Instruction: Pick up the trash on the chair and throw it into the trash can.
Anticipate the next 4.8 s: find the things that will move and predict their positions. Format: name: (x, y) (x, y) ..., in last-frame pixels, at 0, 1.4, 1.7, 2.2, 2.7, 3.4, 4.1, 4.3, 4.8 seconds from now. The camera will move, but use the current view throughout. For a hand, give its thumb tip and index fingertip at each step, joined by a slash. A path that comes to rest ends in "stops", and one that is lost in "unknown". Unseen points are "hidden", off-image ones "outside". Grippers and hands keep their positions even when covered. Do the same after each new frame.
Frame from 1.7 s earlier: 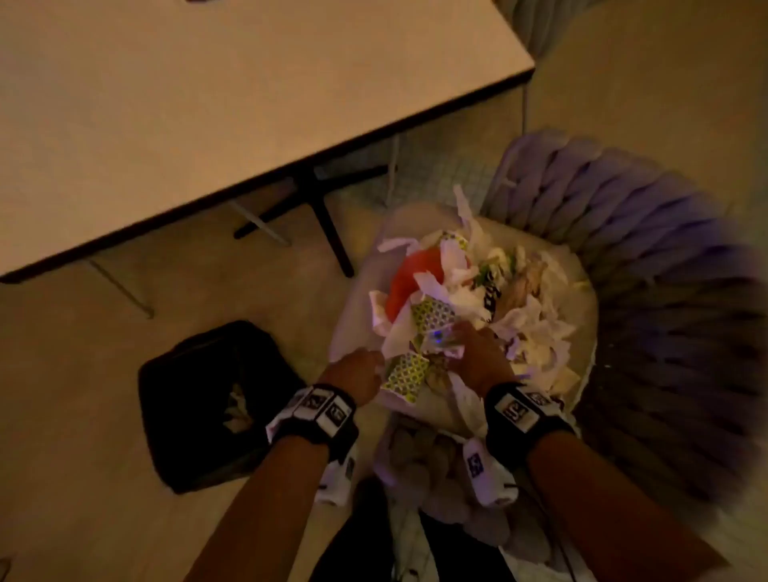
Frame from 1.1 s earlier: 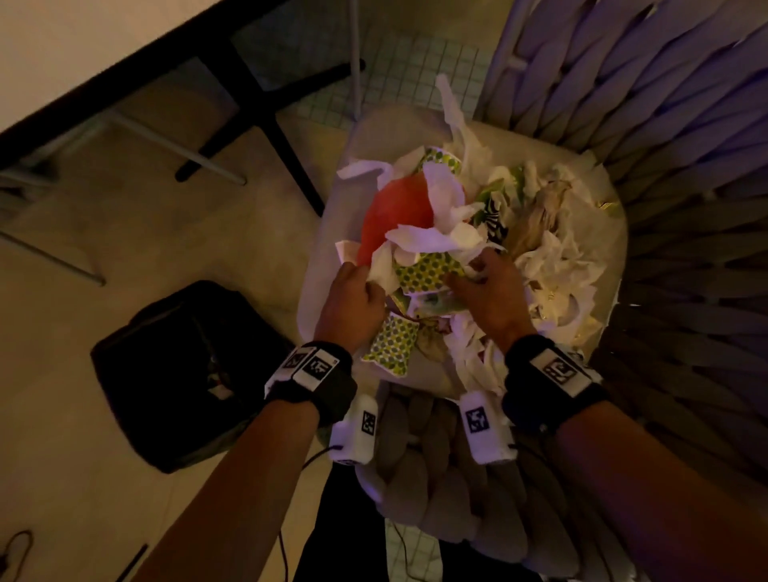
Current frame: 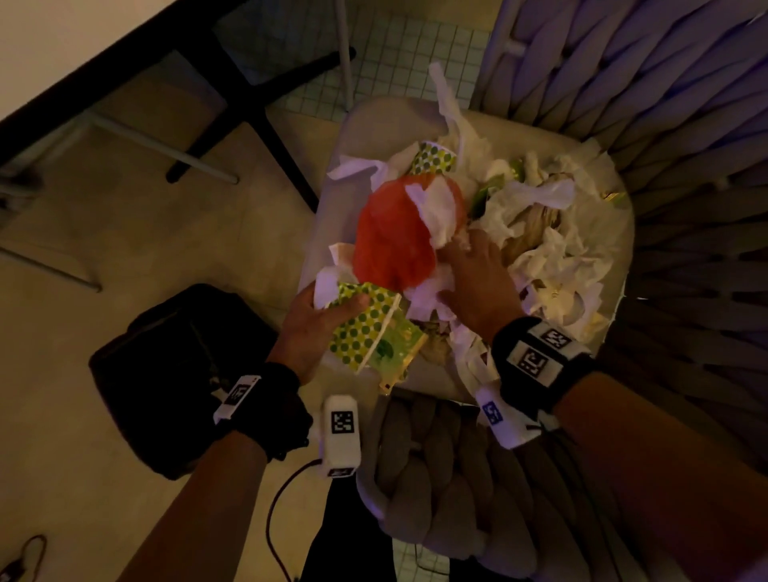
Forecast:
green patterned paper cup: (364, 324) (367, 335) (369, 331) (345, 342) (350, 346) (206, 379) (142, 429) hidden hidden
long white tissue: (442, 228) (528, 236) (511, 244) (481, 267) (500, 258) (279, 331) (212, 387) (215, 387) (209, 379)
left hand: (368, 297)/(365, 285) (362, 308)/(362, 304) (364, 306)/(361, 299) (344, 314)/(338, 304) (345, 319)/(343, 308) (197, 365)/(194, 358) (134, 429)/(120, 441) (148, 416)/(120, 423) (164, 410)/(156, 394)
right hand: (444, 296)/(443, 253) (592, 204)/(584, 216) (541, 219)/(524, 221) (479, 297)/(491, 292) (516, 286)/(535, 301) (198, 303)/(223, 347) (148, 389)/(168, 388) (138, 391)/(175, 377) (155, 383)/(174, 384)

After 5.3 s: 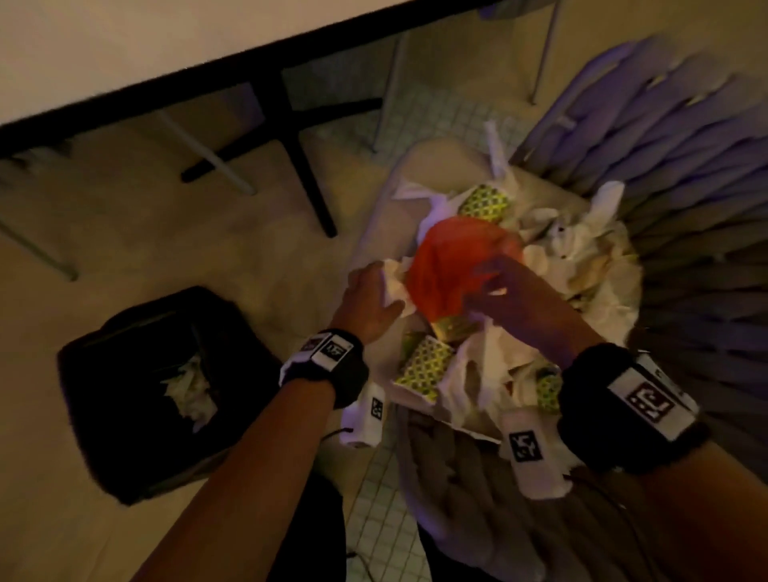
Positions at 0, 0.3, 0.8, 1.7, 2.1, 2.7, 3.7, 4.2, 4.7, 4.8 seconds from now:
red plastic bag: (458, 262) (449, 274) (518, 247) (492, 331) (542, 314) (627, 326) (730, 376) (669, 360) (614, 345) (579, 335)
green patterned paper cup: (425, 366) (425, 366) (430, 365) (434, 364) (419, 348) (390, 352) (379, 360) (381, 357) (368, 356) (360, 355)
small white cup: (396, 286) (404, 277) (414, 355) hidden hidden (354, 387) (348, 399) (351, 396) (338, 395) (328, 396)
left hand: (401, 307)/(382, 268) (423, 295)/(404, 263) (434, 374)/(450, 324) (452, 388)/(448, 342) (440, 364)/(441, 317) (409, 364)/(409, 318) (397, 373)/(400, 327) (401, 370)/(404, 323) (384, 368)/(388, 321) (374, 367)/(376, 319)
right hand: (457, 301)/(465, 278) (484, 270)/(479, 250) (568, 236)/(549, 231) (524, 324)/(528, 317) (553, 298)/(553, 309) (596, 319)/(603, 312) (700, 381)/(708, 343) unknown

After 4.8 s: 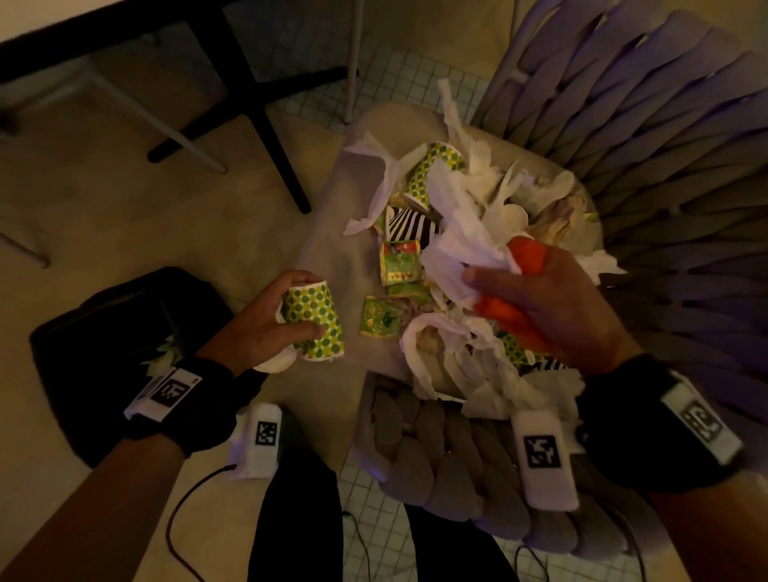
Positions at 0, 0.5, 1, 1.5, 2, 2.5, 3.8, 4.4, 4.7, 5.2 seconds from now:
red plastic bag: (514, 286) (237, 307) (197, 399) (182, 395) (167, 391) stops
green patterned paper cup: (314, 320) (114, 373) (92, 412) hidden hidden hidden hidden hidden hidden hidden
small white cup: (277, 359) (119, 421) (114, 433) hidden hidden hidden hidden hidden hidden hidden
zebra-striped paper cup: (410, 227) (410, 227) (410, 227) (410, 227) (410, 227) (402, 224) (403, 244) (335, 252) (323, 263) (276, 256)
crumpled brownish paper: hidden hidden hidden hidden hidden hidden (426, 306) (413, 302) (415, 296) (421, 260)
left hand: (321, 329)/(322, 282) (107, 372)/(83, 359) (85, 410)/(52, 423) (159, 374)/(141, 343) (410, 281)/(390, 232) (407, 265)/(397, 232) (409, 243)/(412, 231) (340, 250)/(341, 235) (328, 261)/(329, 244) (274, 254)/(283, 236)
right hand: (467, 270)/(500, 283) (101, 306)/(120, 321) (119, 404)/(148, 373) (156, 370)/(177, 362) (423, 279)/(430, 270) (424, 226)/(429, 211) (431, 229)/(433, 216) (405, 337)/(408, 294) (424, 297)/(431, 283) (428, 273)/(443, 261)

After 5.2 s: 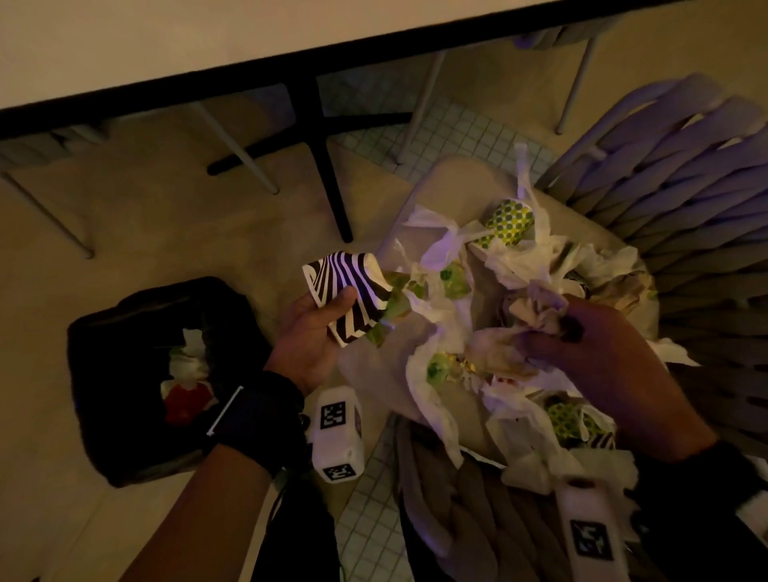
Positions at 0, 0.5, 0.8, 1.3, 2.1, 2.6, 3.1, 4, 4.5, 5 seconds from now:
zebra-striped paper cup: (349, 294) (95, 395) (89, 420) hidden hidden hidden hidden hidden hidden hidden
crumpled brownish paper: (522, 330) (112, 392) (136, 417) hidden hidden hidden hidden hidden hidden hidden
white tissue strip: (430, 390) (430, 390) (430, 390) (430, 390) (430, 390) (449, 346) (468, 294) (397, 342) (409, 373) (437, 364)
green snack wrapper: hidden hidden hidden hidden hidden hidden (519, 331) (519, 331) (524, 328) (522, 347)
left hand: (353, 293)/(358, 275) (86, 397)/(98, 381) (77, 423)/(74, 421) (127, 419)/(88, 397) (431, 379)/(423, 334) (413, 314)/(417, 302) (465, 299)/(464, 273) (392, 339)/(386, 335) (397, 357)/(396, 350) (407, 326)/(414, 320)
right hand: (515, 339)/(527, 327) (141, 398)/(148, 381) (145, 416)/(162, 398) (150, 419)/(147, 398) (427, 295)/(421, 262) (475, 260)/(458, 244) (459, 279)/(438, 291) (443, 363)/(439, 325) (487, 356)/(485, 346) (527, 352)/(506, 336)

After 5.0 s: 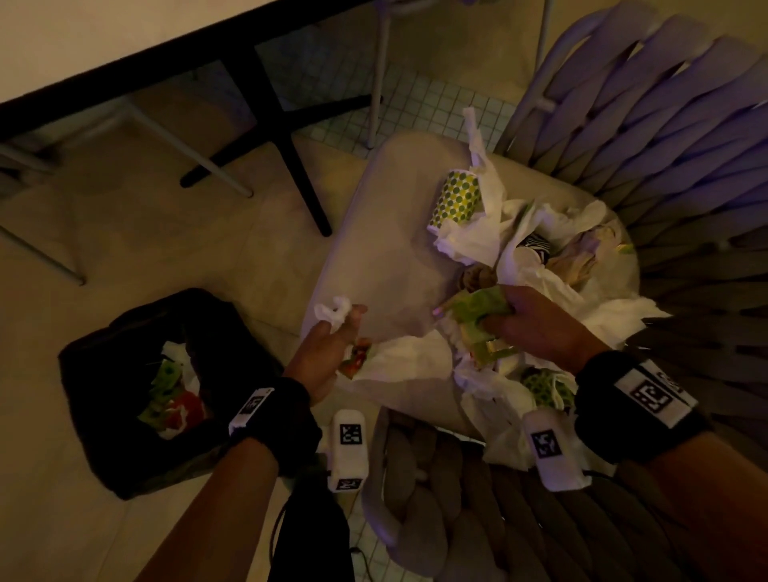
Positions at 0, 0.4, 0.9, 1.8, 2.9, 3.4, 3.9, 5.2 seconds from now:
white tissue strip: (382, 350) (382, 376) (391, 342) (299, 350) (74, 467) hidden hidden hidden
green snack wrapper: (480, 322) (480, 329) (481, 352) (537, 275) (134, 420) hidden hidden hidden
green patterned paper cup: (456, 200) (456, 200) (456, 200) (456, 200) (456, 200) (456, 200) (456, 200) (348, 325)
crumpled white tissue: (478, 230) (478, 230) (478, 230) (478, 230) (478, 230) (478, 230) (465, 243) (456, 196)
left hand: (361, 314)/(370, 307) (372, 370)/(368, 377) (406, 367)/(391, 340) (321, 322)/(314, 350) (83, 453)/(61, 449) (131, 455)/(139, 435) (289, 343)/(291, 329) (379, 318)/(344, 269)
right hand: (484, 326)/(461, 312) (476, 331)/(461, 312) (481, 359)/(466, 343) (529, 280)/(504, 259) (122, 428)/(143, 396) (153, 416)/(167, 405) (431, 231)/(454, 164) (466, 207)/(469, 199)

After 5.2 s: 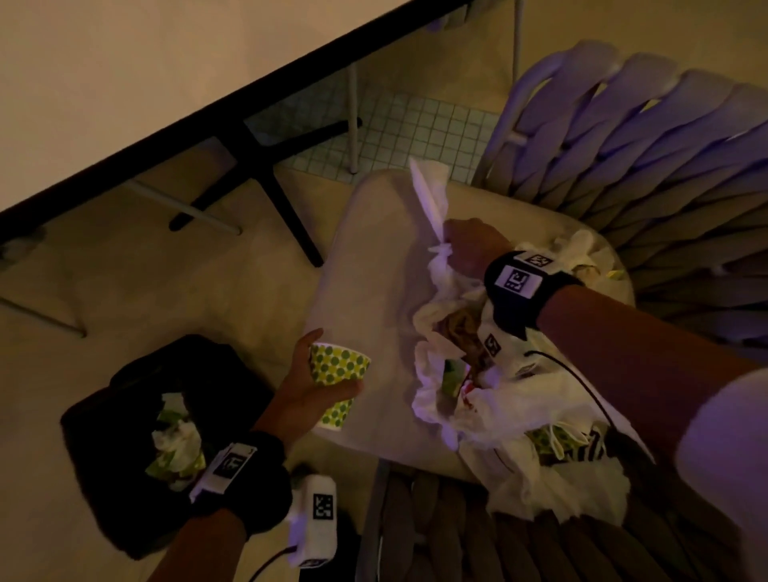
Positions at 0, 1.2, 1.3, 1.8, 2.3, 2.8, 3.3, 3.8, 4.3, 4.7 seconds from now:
green patterned paper cup: (336, 382) (333, 390) (330, 389) (315, 386) (389, 343) (400, 325) (332, 357) (194, 443) (90, 527) (98, 493)
crumpled white tissue: (437, 234) (418, 284) (418, 281) (389, 271) (437, 230) (440, 219) (438, 206) (309, 301) (160, 486) (125, 484)
left hand: (362, 383)/(325, 328) (359, 396)/(324, 339) (354, 394)/(320, 338) (335, 385)/(303, 336) (406, 375)/(391, 321) (416, 355)/(407, 296) (353, 379)/(337, 326) (220, 438)/(203, 408) (90, 510)/(89, 506) (87, 509)/(60, 489)
right hand: (445, 250)/(449, 239) (425, 337)/(429, 302) (437, 319)/(431, 287) (388, 286)/(389, 267) (428, 222)/(439, 212) (422, 244)/(424, 257) (418, 217)/(443, 203) (279, 324)/(289, 281) (128, 498)/(149, 461) (90, 488)/(137, 441)

